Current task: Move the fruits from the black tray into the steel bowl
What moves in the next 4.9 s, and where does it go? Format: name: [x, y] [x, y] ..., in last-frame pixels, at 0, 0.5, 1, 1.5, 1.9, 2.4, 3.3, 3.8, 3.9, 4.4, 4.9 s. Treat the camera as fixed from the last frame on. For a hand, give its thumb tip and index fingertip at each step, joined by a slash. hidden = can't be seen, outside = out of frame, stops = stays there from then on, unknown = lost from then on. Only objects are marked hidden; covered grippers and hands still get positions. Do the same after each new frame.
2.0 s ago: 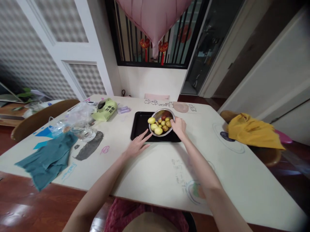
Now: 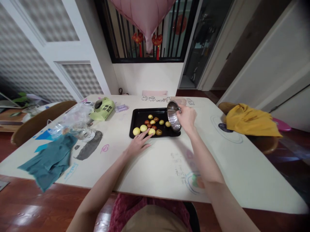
steel bowl: [174, 117] [165, 132] [155, 157] [156, 156] [156, 156] [158, 163] [156, 152] stops
yellow jujube with brown patch: hidden hidden [159, 127] [159, 127] [161, 128] [163, 134] [159, 143] [160, 145] [160, 146] [159, 147] [158, 150]
left hand: [151, 145]/[153, 134] [142, 134]/[146, 126] [148, 141]/[152, 134] [146, 139]/[151, 137] [145, 137]/[151, 138] [149, 141]/[154, 142] [147, 144]/[149, 144] [148, 146]/[151, 147] stops
right hand: [179, 111]/[177, 105] [173, 120]/[167, 115] [157, 139]/[154, 137] [161, 129]/[156, 126] [163, 131]/[159, 126] [166, 138]/[162, 134] [161, 146]/[156, 143] [162, 149]/[157, 145] [162, 150]/[157, 146] [161, 150]/[157, 146] [160, 153]/[155, 150]

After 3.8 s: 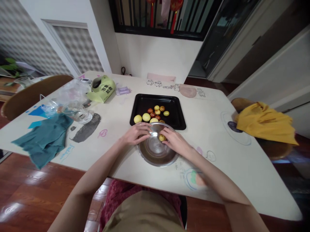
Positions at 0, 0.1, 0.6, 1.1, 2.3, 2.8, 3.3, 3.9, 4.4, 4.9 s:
yellow-green jujube: [166, 113] [166, 113] [166, 113] [166, 113] [166, 113] [168, 115] [170, 116] [151, 138] stops
left hand: [149, 137]/[152, 138] [149, 137]/[152, 138] [150, 138]/[153, 138] [150, 138]/[153, 139] [150, 137]/[153, 138] [148, 135]/[152, 137] [147, 135]/[151, 138] [143, 132]/[148, 136] stops
right hand: [163, 141]/[159, 137] [163, 141]/[159, 137] [163, 142]/[158, 138] [161, 145]/[156, 142] [172, 116]/[167, 110] [169, 119]/[165, 115] [170, 119]/[166, 116] [152, 142]/[148, 140] [153, 144]/[149, 140] [169, 120]/[162, 117]

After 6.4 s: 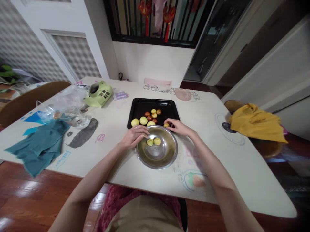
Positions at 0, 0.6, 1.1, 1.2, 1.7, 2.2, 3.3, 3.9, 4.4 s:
yellow and brown jujube: [166, 125] [148, 151] [149, 152] stops
red-brown jujube: [147, 114] [147, 114] [147, 114] [147, 114] [147, 114] [147, 114] [150, 110] [163, 144] [162, 145]
left hand: [143, 136]/[149, 139] [140, 134]/[145, 137] [141, 134]/[145, 137] [141, 134]/[145, 138] [142, 133]/[146, 137] [141, 119]/[144, 115] [151, 114]/[153, 108] [163, 147]/[167, 145] [162, 150]/[165, 145]
right hand: [165, 127]/[163, 125] [148, 155]/[144, 153] [150, 154]/[145, 153] [150, 154]/[144, 153] [160, 130]/[156, 128] [163, 125]/[161, 125] [166, 128]/[163, 127] stops

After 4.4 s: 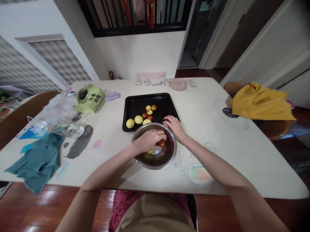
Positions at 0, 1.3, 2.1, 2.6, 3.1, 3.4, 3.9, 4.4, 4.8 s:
red-brown jujube: [161, 143] [156, 148] stops
brown speckled yellow jujube: [154, 108] [154, 110] [152, 144] [159, 139] stops
red-brown jujube: [150, 118] [150, 118] [150, 118] [150, 118] [150, 118] [150, 118] [150, 117] [157, 115] [157, 117]
left hand: [161, 147]/[164, 142] [138, 134]/[144, 136] stops
right hand: [163, 124]/[161, 125] [155, 113]/[154, 109] [154, 148]/[149, 145] [163, 141]/[157, 140] [162, 141]/[157, 140] [160, 126]/[158, 126] [156, 119]/[148, 118] [159, 118]/[154, 116] [158, 120]/[154, 117]

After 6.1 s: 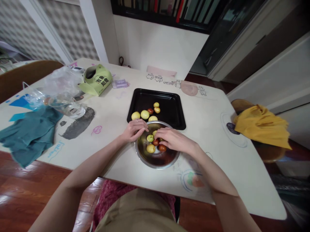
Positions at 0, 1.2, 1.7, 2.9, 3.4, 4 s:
yellow jujube with red patches: [157, 110] [159, 113] [163, 114] [158, 149] [156, 151] [154, 153]
right hand: [160, 141]/[156, 143] [161, 115]/[157, 111] [163, 117]/[161, 113] [161, 153]/[156, 150] [160, 151]/[155, 151] [164, 122]/[162, 122]

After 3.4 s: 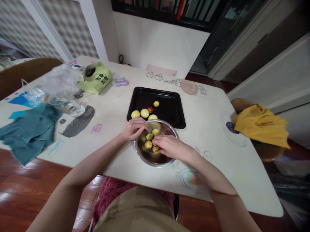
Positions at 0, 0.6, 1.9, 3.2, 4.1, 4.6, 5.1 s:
small yellow jujube: [156, 104] [156, 104] [167, 118] [161, 152] stops
red-brown jujube: [150, 110] [150, 110] [150, 110] [150, 110] [150, 109] [155, 109] [167, 134]
right hand: [159, 149]/[155, 149] [164, 121]/[162, 121] [167, 122]/[163, 116] [166, 137]/[166, 137] [150, 112]/[146, 107] [157, 112]/[150, 106] [170, 136]/[160, 133]

